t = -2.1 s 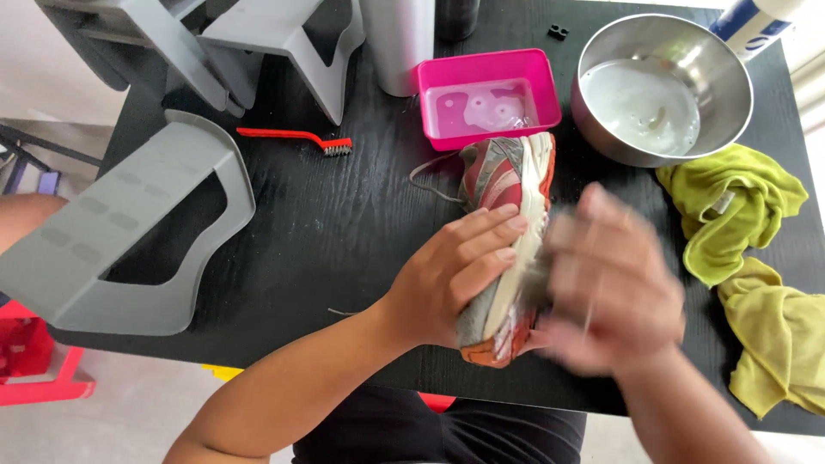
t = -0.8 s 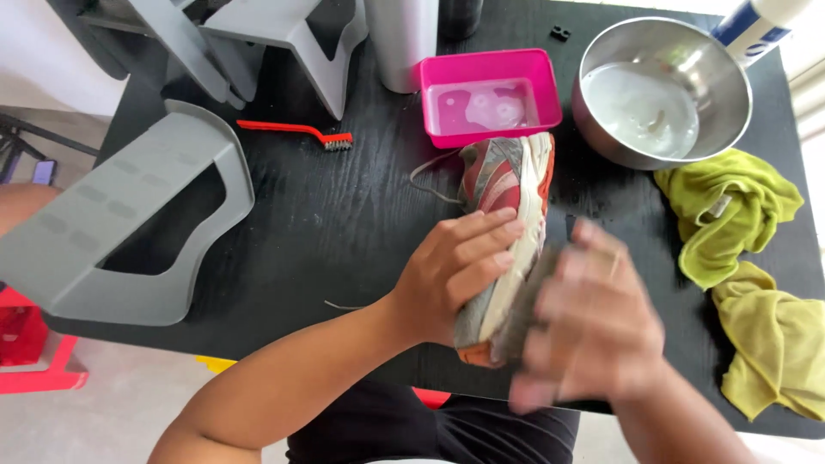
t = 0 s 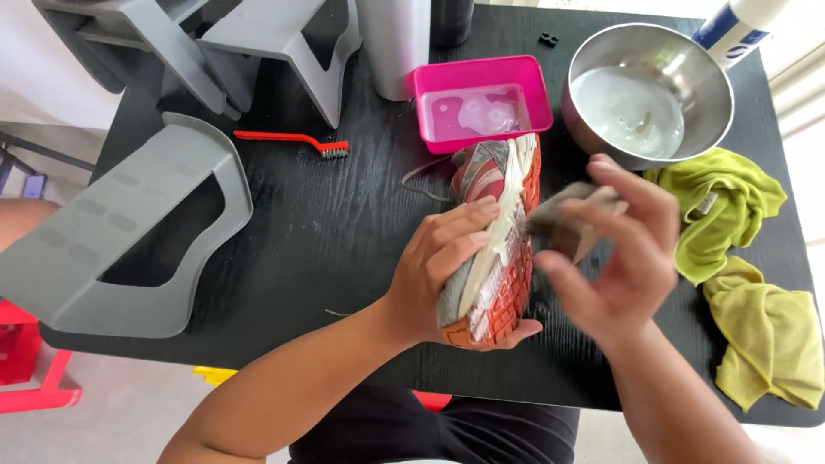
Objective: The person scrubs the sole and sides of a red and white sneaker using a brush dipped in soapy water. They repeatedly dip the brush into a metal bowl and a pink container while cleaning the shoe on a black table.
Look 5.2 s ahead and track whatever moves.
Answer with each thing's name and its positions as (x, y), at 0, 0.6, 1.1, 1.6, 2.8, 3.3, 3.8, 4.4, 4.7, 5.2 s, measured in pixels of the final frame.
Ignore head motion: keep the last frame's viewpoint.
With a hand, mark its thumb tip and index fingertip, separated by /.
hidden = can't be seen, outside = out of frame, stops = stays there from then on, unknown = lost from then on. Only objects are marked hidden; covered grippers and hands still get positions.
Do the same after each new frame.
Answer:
red and white sneaker: (495, 245) (499, 244) (481, 240) (477, 245) (447, 229) (447, 210) (439, 212) (444, 212) stops
wooden scrub brush: (567, 219) (535, 290) (566, 209) (510, 331) (498, 238) (443, 295) (503, 182) (461, 238) (454, 264) (513, 215)
left hand: (541, 328)/(487, 241) (521, 330)/(498, 252) (524, 329)/(466, 233) (490, 349)/(467, 256) (461, 342)/(433, 216) (440, 313)/(429, 218) (467, 320)/(408, 201) (457, 319)/(425, 208) (438, 313)/(432, 213) (474, 322)/(425, 201)
right hand: (537, 278)/(564, 223) (522, 358)/(545, 289) (539, 254)/(568, 205) (482, 365)/(501, 310) (450, 290)/(469, 242) (413, 347)/(419, 296) (470, 242)/(498, 196) (436, 260)/(458, 231) (431, 279)/(455, 241) (489, 251)/(506, 207)

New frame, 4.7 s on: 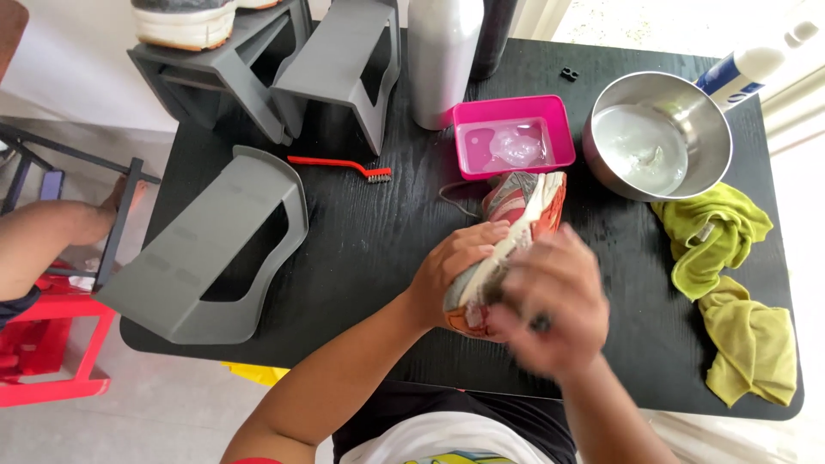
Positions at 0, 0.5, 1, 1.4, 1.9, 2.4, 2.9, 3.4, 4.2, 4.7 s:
wooden scrub brush: (513, 299) (561, 262) (513, 296) (537, 265) (549, 279) (530, 269) (563, 266) (523, 287) (568, 261) (539, 314)
left hand: (497, 336)/(493, 256) (520, 340)/(490, 247) (503, 331)/(495, 256) (518, 333)/(493, 250) (518, 338)/(496, 253) (511, 334)/(489, 247) (519, 338)/(492, 249) (507, 334)/(491, 252) (521, 342)/(491, 250) (521, 343)/(496, 256)
right hand: (494, 310)/(514, 281) (541, 290)/(555, 255) (496, 316)/(506, 289) (514, 285)/(527, 261) (531, 296)/(547, 271) (504, 291)/(523, 260) (529, 291)/(550, 254) (497, 307)/(519, 271) (537, 286)/(564, 251) (526, 332)/(544, 293)

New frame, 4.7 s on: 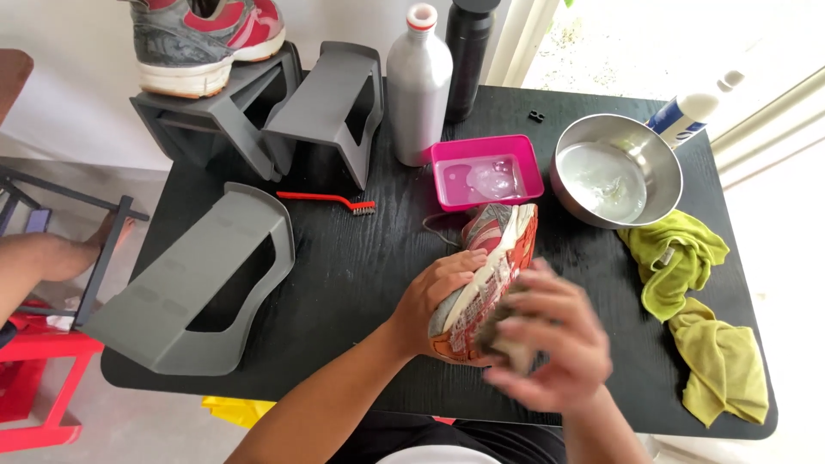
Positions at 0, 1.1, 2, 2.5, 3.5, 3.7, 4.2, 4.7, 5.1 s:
red and white sneaker: (482, 284) (479, 284) (474, 303) (474, 296) (475, 280) (477, 282) (483, 290) (466, 287) (466, 277)
wooden scrub brush: (509, 335) (491, 334) (509, 316) (517, 317) (505, 297) (506, 314) (494, 345) (496, 313) (494, 309)
left hand: (497, 366)/(469, 282) (492, 369)/(464, 282) (496, 379)/(461, 293) (490, 376)/(458, 287) (484, 373)/(477, 247) (486, 363)/(482, 259) (487, 323)/(476, 276) (477, 324)/(460, 271) (477, 309)/(458, 262)
right hand: (498, 352)/(513, 315) (464, 358)/(496, 312) (483, 328)/(515, 300) (486, 338)/(511, 296) (479, 323)/(494, 279) (483, 346)/(499, 300) (477, 378)/(495, 331) (481, 363)/(501, 311) (474, 355)/(497, 303)

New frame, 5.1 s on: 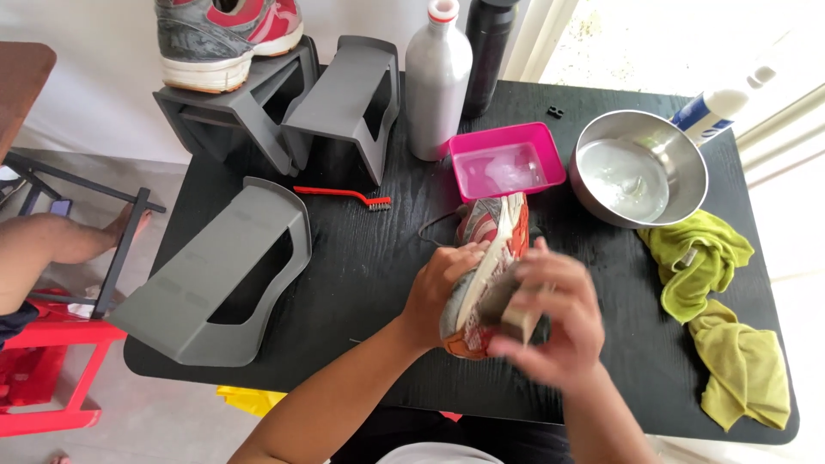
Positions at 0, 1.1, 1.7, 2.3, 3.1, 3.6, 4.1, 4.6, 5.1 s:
wooden scrub brush: (514, 307) (529, 263) (507, 296) (508, 316) (529, 301) (502, 340) (537, 287) (502, 318) (543, 268)
left hand: (495, 306)/(477, 258) (513, 348)/(475, 256) (496, 305)/(478, 255) (494, 300)/(484, 257) (499, 309)/(478, 257) (489, 294)/(477, 258) (505, 333)/(480, 256) (496, 309)/(477, 255) (506, 334)/(476, 249)
right hand: (494, 352)/(517, 300) (505, 294)/(523, 272) (495, 333)/(504, 309) (493, 344)/(501, 314) (504, 326)/(511, 298) (484, 356)/(486, 329) (512, 312)/(519, 288) (481, 328)/(482, 311) (509, 290)/(523, 262)

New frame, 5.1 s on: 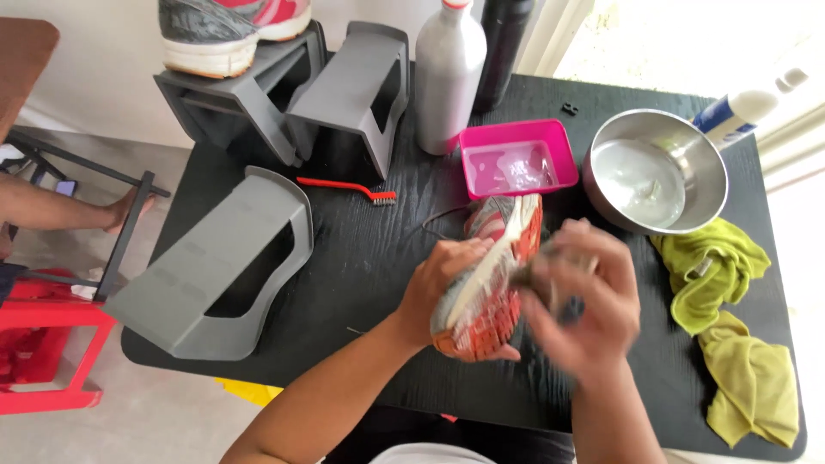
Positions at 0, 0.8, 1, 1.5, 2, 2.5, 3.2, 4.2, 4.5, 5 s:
red and white sneaker: (487, 278) (490, 280) (484, 283) (492, 282) (491, 274) (489, 278) (497, 295) (492, 322) stops
wooden scrub brush: (552, 278) (522, 340) (539, 279) (529, 356) (507, 327) (550, 269) (579, 258) (595, 263) (578, 264) (573, 325)
left hand: (508, 343)/(482, 254) (497, 311)/(483, 263) (513, 363)/(481, 259) (509, 352)/(487, 263) (504, 332)/(489, 263) (504, 342)/(493, 253) (508, 375)/(498, 261) (532, 400)/(499, 319) (538, 405)/(506, 332) (535, 414)/(509, 324)
right hand: (515, 300)/(531, 272) (500, 368)/(516, 319) (503, 310)/(523, 277) (519, 390)/(517, 336) (494, 346)/(498, 312) (514, 321)/(534, 277) (630, 269)/(587, 217) (660, 259)/(606, 226) (628, 262)/(598, 234) (621, 371)/(571, 299)

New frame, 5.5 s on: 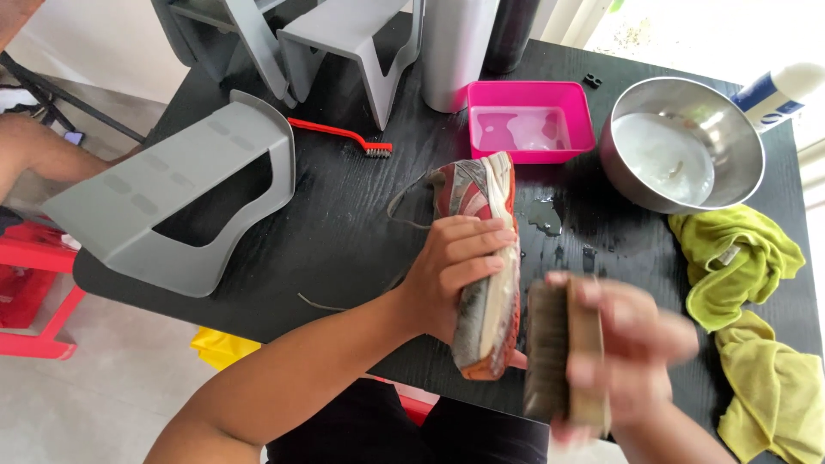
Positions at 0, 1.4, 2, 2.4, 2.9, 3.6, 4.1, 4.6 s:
red and white sneaker: (485, 264) (490, 265) (494, 272) (481, 279) (484, 280) (439, 248) (434, 211) (439, 224)
wooden scrub brush: (567, 353) (574, 289) (568, 240) (545, 260) (542, 261) (533, 258) (463, 314) (472, 260)
left hand: (514, 346)/(498, 269) (531, 365)/(509, 275) (513, 356)/(525, 305) (467, 389)/(500, 324) (505, 247)/(492, 174) (459, 188)/(456, 134) (435, 136)/(424, 95) (450, 148)/(446, 104)
right hand: (567, 431)/(574, 364) (558, 374)/(572, 317) (564, 267)/(572, 219) (535, 285)/(541, 233) (530, 284)/(529, 237) (525, 290)/(531, 244) (466, 334)/(451, 320) (455, 308)/(463, 298)

